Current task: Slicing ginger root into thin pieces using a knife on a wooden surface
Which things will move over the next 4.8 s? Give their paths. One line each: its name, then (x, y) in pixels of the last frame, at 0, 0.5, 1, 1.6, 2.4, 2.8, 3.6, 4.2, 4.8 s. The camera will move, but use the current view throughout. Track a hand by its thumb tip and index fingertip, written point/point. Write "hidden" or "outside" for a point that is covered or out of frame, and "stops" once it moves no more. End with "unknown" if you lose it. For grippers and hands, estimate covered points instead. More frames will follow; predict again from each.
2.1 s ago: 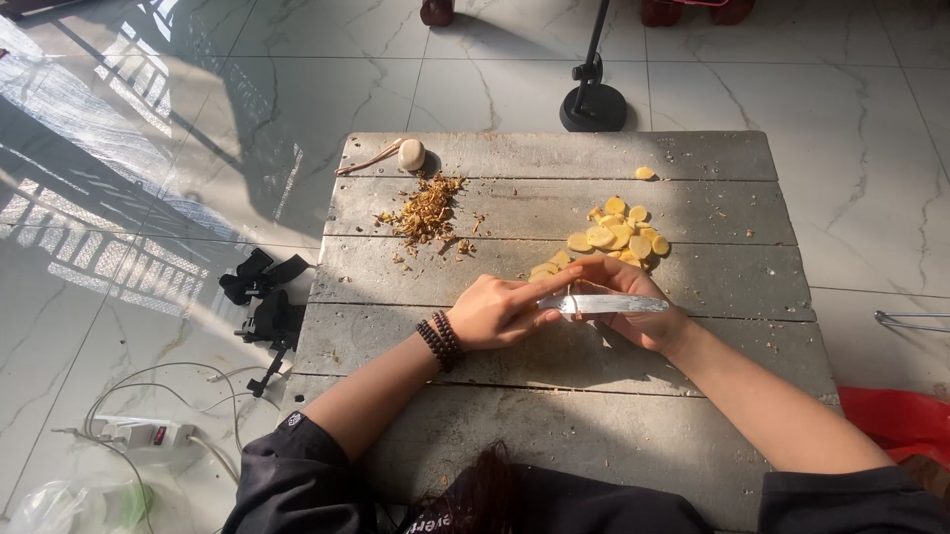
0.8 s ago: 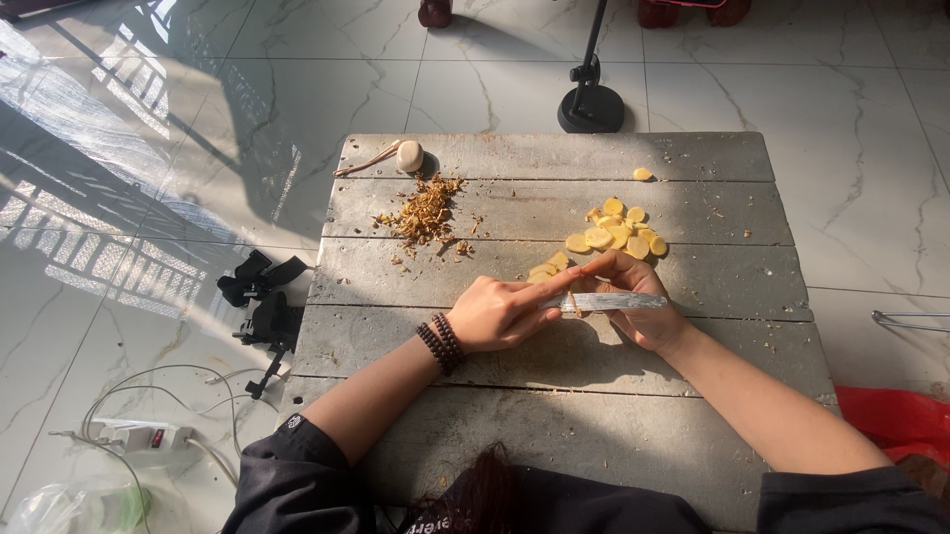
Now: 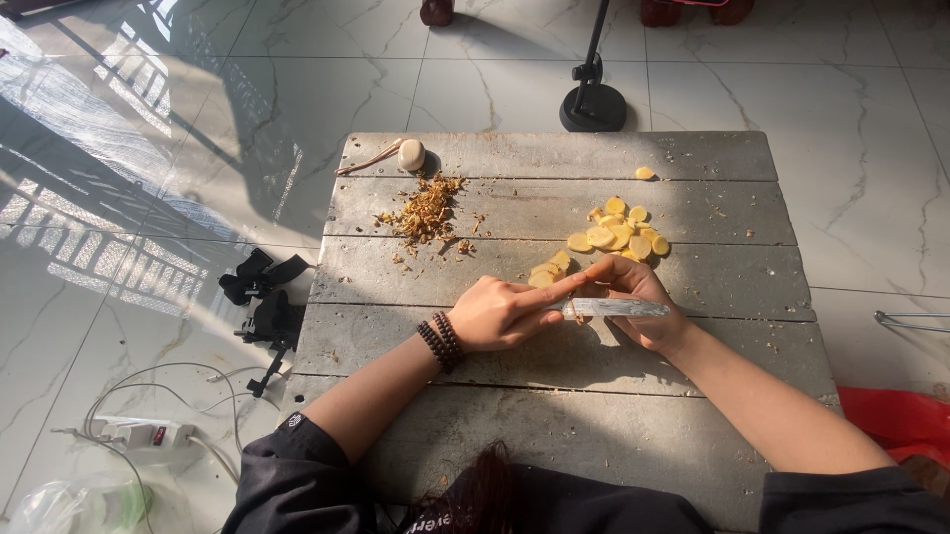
right hand: (586, 287)/(588, 279) (590, 294)/(581, 269) (579, 289)/(569, 271) (586, 296)/(575, 279) (589, 297)/(580, 280) (584, 302)/(583, 280) (582, 309)/(578, 286) (579, 304)/(573, 280) (583, 297)/(575, 279)

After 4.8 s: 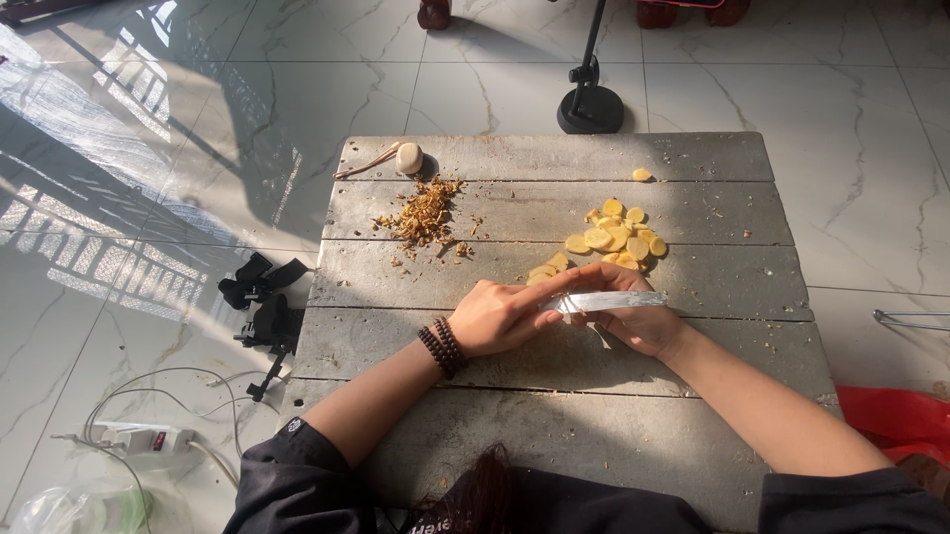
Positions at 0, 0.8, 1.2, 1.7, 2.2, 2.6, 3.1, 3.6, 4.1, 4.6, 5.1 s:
knife with yellow handle: (592, 301) (593, 303) (596, 311) (593, 308) (593, 313) (593, 308) (594, 322) (595, 310) stops

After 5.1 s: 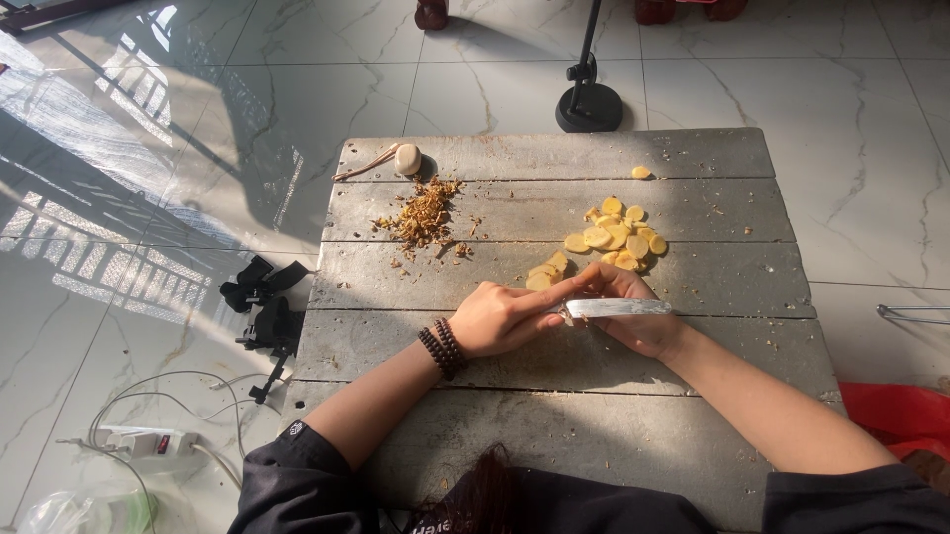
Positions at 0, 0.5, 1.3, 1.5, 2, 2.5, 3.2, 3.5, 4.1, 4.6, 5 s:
knife with yellow handle: (595, 307) (595, 316) (593, 308) (593, 305) (588, 286) (460, 199) (471, 177) (474, 169) (491, 188) (567, 289) (583, 299)
broad ginger slice: (568, 299) (568, 299) (565, 300) (564, 300) (561, 300) (567, 293) (565, 291) (564, 288) (579, 289) (581, 271) (573, 283)
left hand: (553, 321)/(576, 284) (555, 324)/(575, 271) (553, 319)/(581, 286) (552, 318)/(579, 293) (545, 303)/(571, 280) (445, 240)/(458, 171) (458, 211)/(457, 178) (460, 213)/(476, 175) (475, 220)/(470, 173) (542, 299)/(553, 246) (555, 311)/(572, 256)
right hand: (585, 312)/(578, 287) (577, 300)/(571, 271) (574, 317)/(565, 274) (569, 317)/(562, 275) (574, 309)/(567, 275) (574, 293)/(567, 276) (575, 289)/(563, 275) (574, 293)/(561, 272) (581, 306)/(570, 279) (596, 281)/(588, 260) (592, 300)/(581, 273)

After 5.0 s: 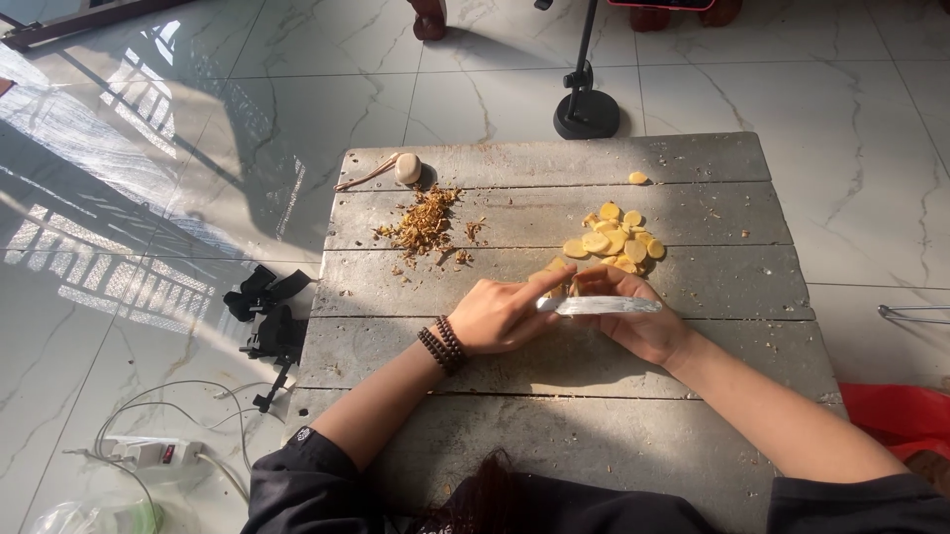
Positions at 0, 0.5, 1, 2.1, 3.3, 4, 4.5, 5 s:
knife with yellow handle: (582, 306) (526, 222) (523, 210) (551, 244) (545, 231) (464, 212) (550, 245) (590, 290)
broad ginger slice: (573, 289) (586, 291) (564, 296) (580, 295) hidden (598, 290) stops
small ginger slice: hidden hidden hidden hidden hidden (571, 250) (599, 297) (593, 305)
left hand: (555, 317)/(571, 263) (502, 261)/(513, 224) (504, 248)/(513, 221) (529, 285)/(539, 260) (528, 276)/(524, 267) (480, 248)/(488, 228) (525, 285)/(530, 245) (554, 319)/(566, 265)
right hand: (592, 306)/(581, 279) (591, 298)/(581, 287) (559, 301)/(566, 293) (568, 296)/(573, 284) (563, 299)/(567, 294) (545, 253)/(541, 242) (599, 301)/(599, 298) (593, 298)/(602, 289)

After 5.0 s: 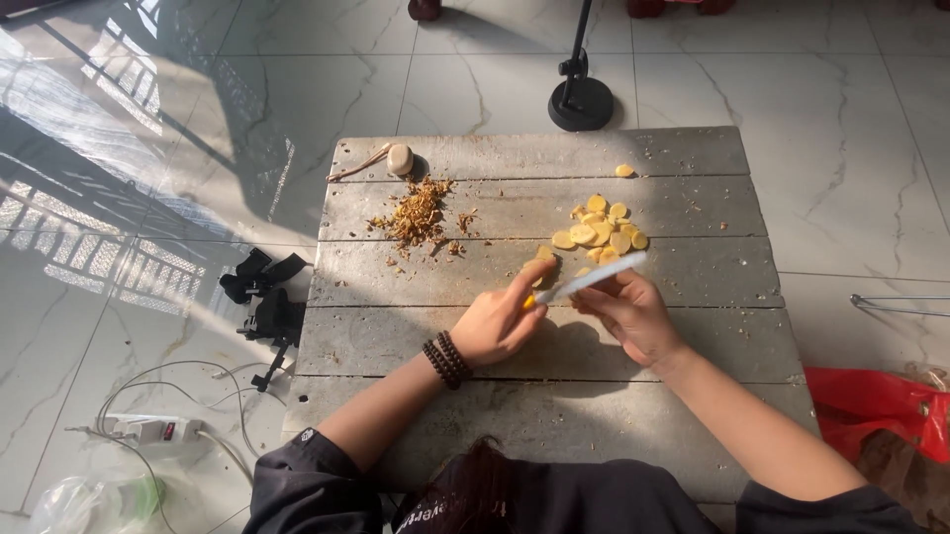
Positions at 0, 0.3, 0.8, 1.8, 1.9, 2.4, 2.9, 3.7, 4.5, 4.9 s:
knife with yellow handle: (574, 285) (590, 297) (589, 294) (602, 304) (603, 305) (594, 296) (593, 263) (596, 279) (596, 292) (589, 284)
left hand: (541, 312)/(552, 261) (549, 322)/(567, 277) (548, 317)/(566, 272) (561, 318)/(580, 273) (564, 320)/(583, 279) (554, 310)/(575, 272) (552, 283)/(574, 244) (556, 299)/(573, 253) (553, 309)/(570, 258) (548, 304)/(563, 257)
right hand: (578, 291)/(586, 283) (588, 300)/(581, 277) (583, 307)/(571, 285) (595, 304)/(580, 291) (592, 308)/(579, 291) (589, 303)/(579, 285) (590, 279)/(581, 256) (586, 298)/(583, 284) stops

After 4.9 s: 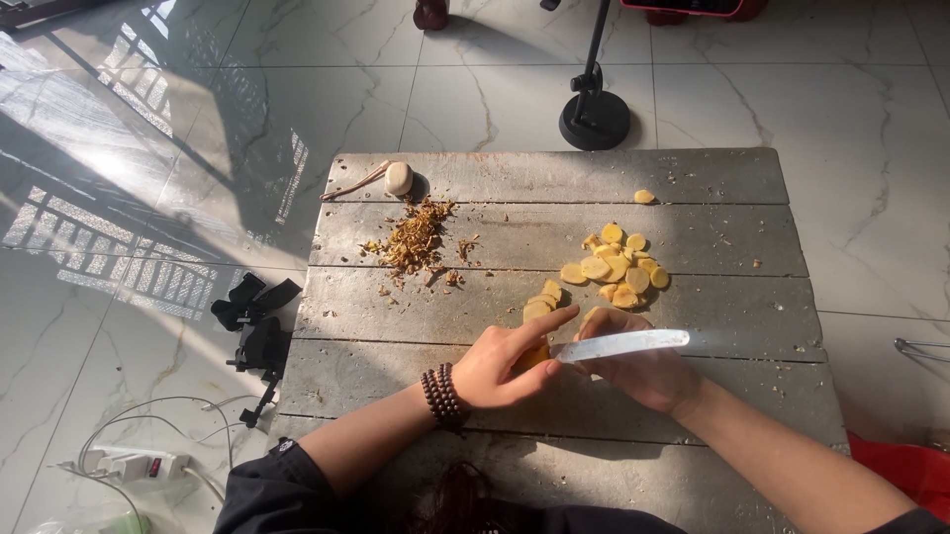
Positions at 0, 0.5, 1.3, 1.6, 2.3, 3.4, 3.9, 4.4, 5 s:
knife with yellow handle: (601, 347) (600, 343) (577, 332) (582, 331) (614, 336) (481, 122) (459, 88) (494, 228) (595, 343)
small ginger slice: hidden hidden hidden hidden hidden (823, 297) (842, 302) (641, 305) hidden
left hand: (553, 367)/(571, 312) (553, 360)/(570, 301) (528, 351)/(543, 296) (533, 348)/(550, 292) (547, 340)/(580, 299) (442, 146)/(455, 120) (431, 129)/(441, 104) (461, 262)/(481, 226) (552, 361)/(571, 306)
right hand: (594, 348)/(588, 340) (584, 342)/(583, 334) (611, 322)/(597, 306) (607, 325)/(594, 307) (805, 300)/(813, 299) (829, 292)/(833, 282) (847, 305)/(854, 299) (634, 317)/(642, 304) (586, 332)/(581, 318)

